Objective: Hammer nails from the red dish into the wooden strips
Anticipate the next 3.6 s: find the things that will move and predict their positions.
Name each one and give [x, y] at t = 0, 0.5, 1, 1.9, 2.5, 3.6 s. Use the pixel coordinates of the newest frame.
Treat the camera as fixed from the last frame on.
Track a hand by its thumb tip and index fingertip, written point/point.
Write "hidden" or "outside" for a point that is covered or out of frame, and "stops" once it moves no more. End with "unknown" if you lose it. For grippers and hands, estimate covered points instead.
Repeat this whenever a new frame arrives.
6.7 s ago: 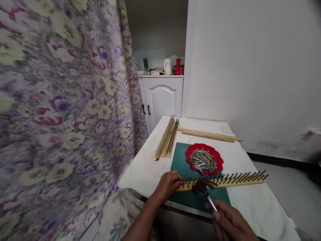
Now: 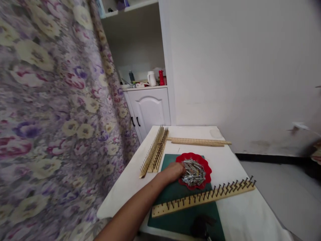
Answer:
claw hammer: hidden hidden [212, 240] outside [172, 224] outside
metal nail: hidden hidden [163, 166] [164, 210] [164, 213] [164, 209]
left hand: [184, 174]/[182, 178] [184, 175]/[183, 177] [164, 168]/[164, 166] [163, 212]/[165, 214] [163, 213]/[165, 217] [162, 212]/[165, 212]

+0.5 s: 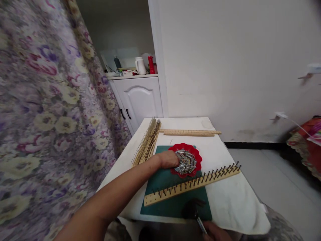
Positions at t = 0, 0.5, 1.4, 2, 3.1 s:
claw hammer: hidden [200, 222] [200, 227] [162, 213] [181, 232]
metal nail: hidden [154, 159] [155, 200] [155, 203] [155, 199]
left hand: [175, 166]/[174, 167] [155, 161]/[155, 159] [154, 202]/[156, 204] [155, 203]/[156, 206] [153, 202]/[156, 201]

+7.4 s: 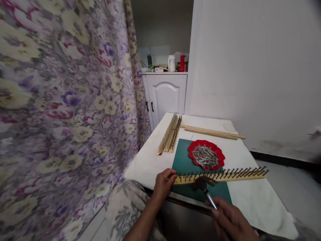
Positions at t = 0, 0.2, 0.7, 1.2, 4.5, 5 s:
claw hammer: [209, 196] [188, 181] [182, 180] [195, 182] hidden hidden
left hand: [176, 175]/[178, 176] [176, 175]/[177, 176] [175, 176]/[177, 176] [176, 176]/[177, 176] [179, 169]/[179, 171] [182, 173]/[184, 176]
right hand: [205, 202]/[201, 203] [187, 186]/[185, 187] [182, 185]/[181, 189] [195, 189]/[192, 187] unknown

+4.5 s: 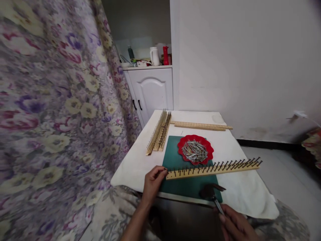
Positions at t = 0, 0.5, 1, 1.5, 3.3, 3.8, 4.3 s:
left hand: [165, 171]/[166, 172] [170, 175]/[172, 177] [170, 175]/[172, 178] [169, 176]/[172, 178] [192, 149]/[192, 150] [193, 148]/[192, 147] [189, 144]/[190, 146]

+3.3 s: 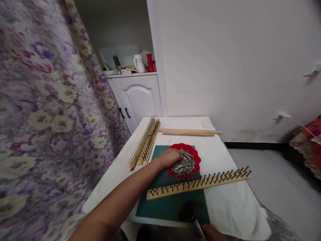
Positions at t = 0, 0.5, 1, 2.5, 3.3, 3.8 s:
claw hammer: hidden hidden hidden [182, 235] [143, 205] [143, 205]
left hand: [179, 161]/[179, 163] [180, 160]/[178, 160] [174, 158]/[176, 159] [147, 194]/[148, 195] stops

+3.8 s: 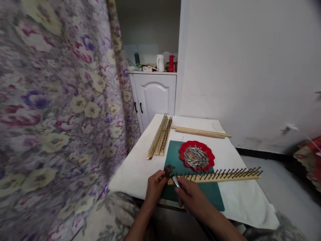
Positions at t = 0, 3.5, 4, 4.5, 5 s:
claw hammer: [175, 181] [216, 210] [215, 210] [214, 211] [199, 205]
metal nail: hidden [167, 171] [172, 179] stops
left hand: [169, 176]/[170, 178] [167, 170]/[167, 172] [171, 181]/[173, 183] stops
right hand: [176, 188]/[177, 193] [220, 218]/[211, 223] unknown

